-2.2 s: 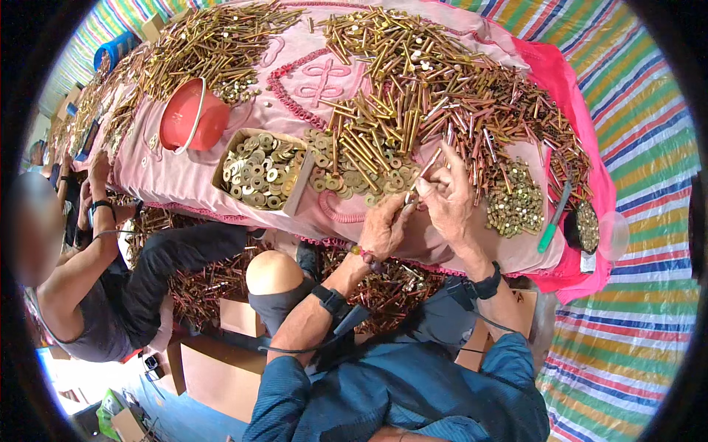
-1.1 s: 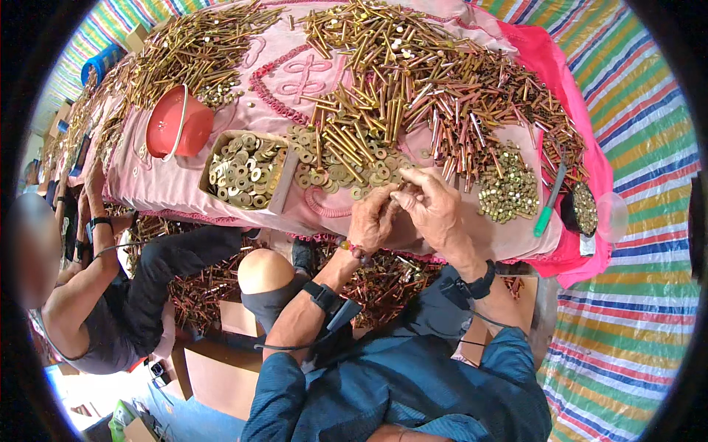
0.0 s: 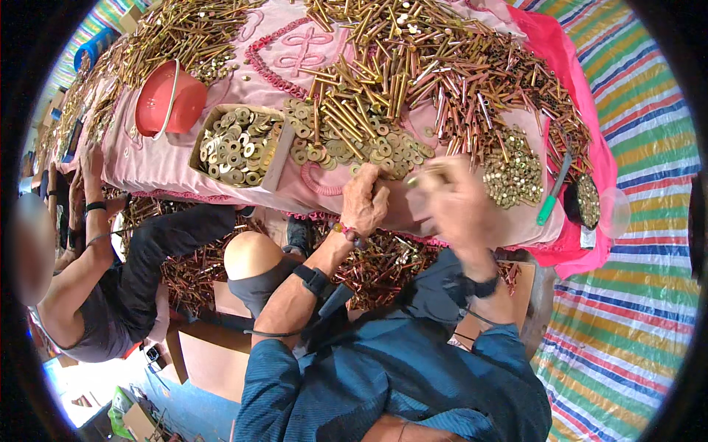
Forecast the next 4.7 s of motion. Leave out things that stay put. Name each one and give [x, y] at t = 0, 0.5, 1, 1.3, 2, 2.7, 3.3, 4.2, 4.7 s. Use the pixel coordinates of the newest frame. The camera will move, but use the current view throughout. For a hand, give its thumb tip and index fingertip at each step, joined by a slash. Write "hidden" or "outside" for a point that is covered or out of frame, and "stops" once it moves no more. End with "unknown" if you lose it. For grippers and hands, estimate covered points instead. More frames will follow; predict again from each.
brass anchor bolt: [425, 179] [398, 179] [405, 175] [401, 174] [400, 171] [408, 171] [412, 173] [424, 171] [421, 171]
small brass nut: hidden hidden hidden hidden [485, 180] [461, 163] [416, 167] hidden hidden
left hand: [380, 186]/[387, 173] [383, 183]/[389, 171] [404, 178]/[406, 169] [404, 182]/[403, 180] [407, 180]/[404, 177] [410, 184]/[408, 178] [412, 187]/[414, 174] [416, 192]/[424, 163] [412, 196]/[421, 171]
right hand: [422, 172]/[428, 173] [405, 182]/[416, 182] [411, 189]/[414, 182] [444, 147]/[444, 143] [483, 186]/[490, 182] [459, 174]/[463, 161] [423, 171]/[420, 158] [427, 175]/[430, 161] [426, 174]/[424, 165]

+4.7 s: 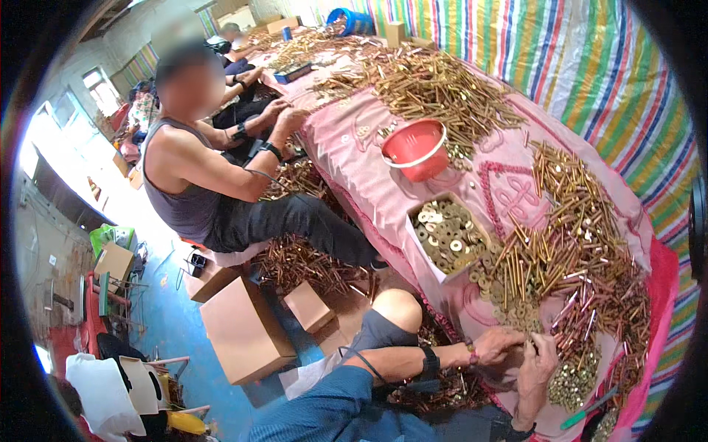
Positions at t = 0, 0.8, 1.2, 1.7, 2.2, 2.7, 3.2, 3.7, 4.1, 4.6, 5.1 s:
brass anchor bolt: [527, 339] [528, 339] [525, 336] [527, 334] [526, 334] [524, 332] [526, 326] [498, 359] [463, 381] [455, 396] [439, 400]
left hand: [504, 353]/[524, 339] [507, 347]/[522, 333] [510, 346]/[521, 331] [508, 347]/[523, 329] [511, 346]/[523, 329] [509, 344]/[521, 331] [509, 339]/[520, 326] [365, 143]/[369, 137] [211, 100]/[214, 88] [176, 170]/[188, 159] [139, 166]/[150, 160]
right hand: [530, 343]/[534, 337] [530, 338]/[535, 342] [528, 337]/[534, 338] [528, 338]/[535, 339] [526, 336]/[537, 338] [522, 336]/[533, 333] [526, 329]/[535, 327] [525, 346]/[526, 339] [486, 368]/[488, 361] [478, 382]/[479, 375] [464, 386]/[464, 379]

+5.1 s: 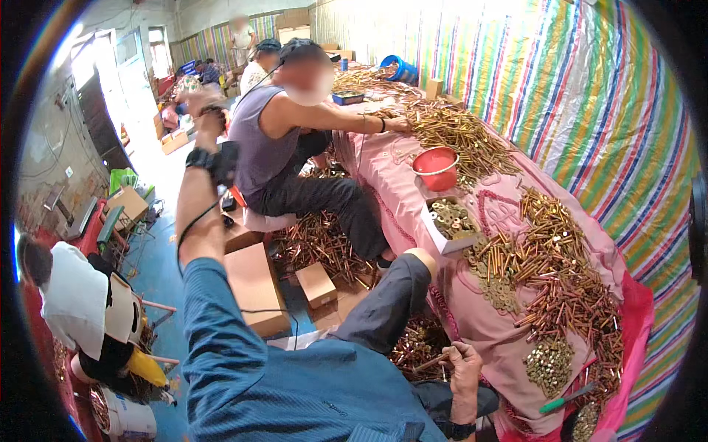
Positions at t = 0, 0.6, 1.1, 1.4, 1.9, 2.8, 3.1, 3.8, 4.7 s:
brass anchor bolt: [431, 361] [423, 361] [432, 354] [442, 343] [462, 344] [469, 346] [463, 357] hidden [479, 297]
left hand: [237, 117]/[245, 117] [247, 114]/[254, 113] [377, 158]/[380, 164] [441, 334]/[437, 332] [450, 352]/[443, 354] [460, 358]/[451, 359] [451, 366]/[449, 368] [461, 296]/[459, 299] [478, 301]/[482, 297]
right hand: [455, 348]/[455, 344] [448, 342]/[448, 338] [461, 345]/[463, 341] [468, 335]/[470, 332] [477, 339]/[478, 330] [483, 339]/[484, 340] [481, 345]/[479, 348] [502, 296]/[504, 298] [498, 313]/[501, 314]

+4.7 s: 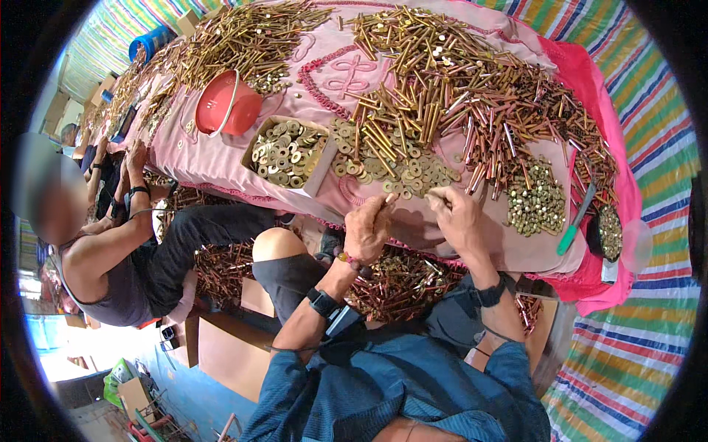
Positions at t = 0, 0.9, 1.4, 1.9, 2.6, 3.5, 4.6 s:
brass anchor bolt: [389, 200] [416, 195] [410, 192] [412, 192] [425, 189] [431, 190] [450, 186]
copper-colored metal sleeve: hidden hidden [469, 130] [468, 127] [454, 163] [505, 227] hidden
left hand: [392, 207]/[393, 197] [419, 201]/[418, 199] [416, 200]/[409, 170] [418, 199]/[421, 192] [428, 197]/[429, 192] [436, 200]/[436, 198] [450, 201]/[451, 186]
right hand: [427, 199]/[431, 194] [426, 179]/[427, 194] [469, 155]/[472, 147] [472, 149]/[470, 146] [454, 163]/[467, 134] [508, 212]/[510, 204] [496, 188]/[501, 184]

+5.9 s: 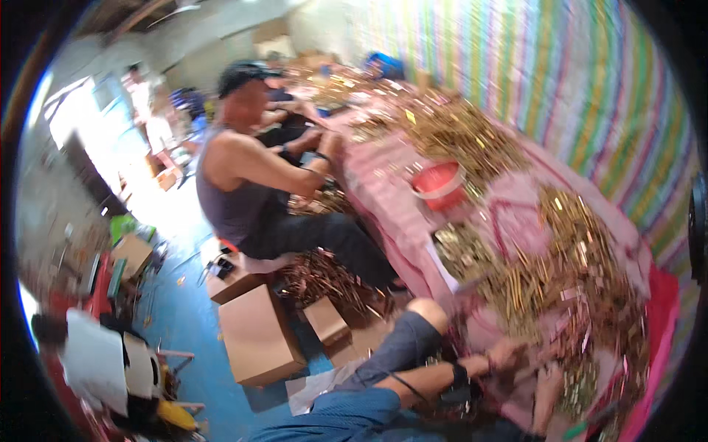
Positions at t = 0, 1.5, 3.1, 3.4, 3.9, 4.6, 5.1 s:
left hand: [515, 357]/[527, 348] [519, 350]/[523, 346] [504, 335]/[511, 333] [517, 345]/[522, 336] [519, 353]/[523, 345] [519, 349]/[525, 344] [514, 349]/[524, 340]
right hand: [542, 367]/[545, 363] [551, 314]/[558, 310] [523, 344]/[529, 344] [519, 345]/[522, 347] [546, 375]/[551, 370] [532, 343]/[532, 340] [531, 339]/[533, 336]

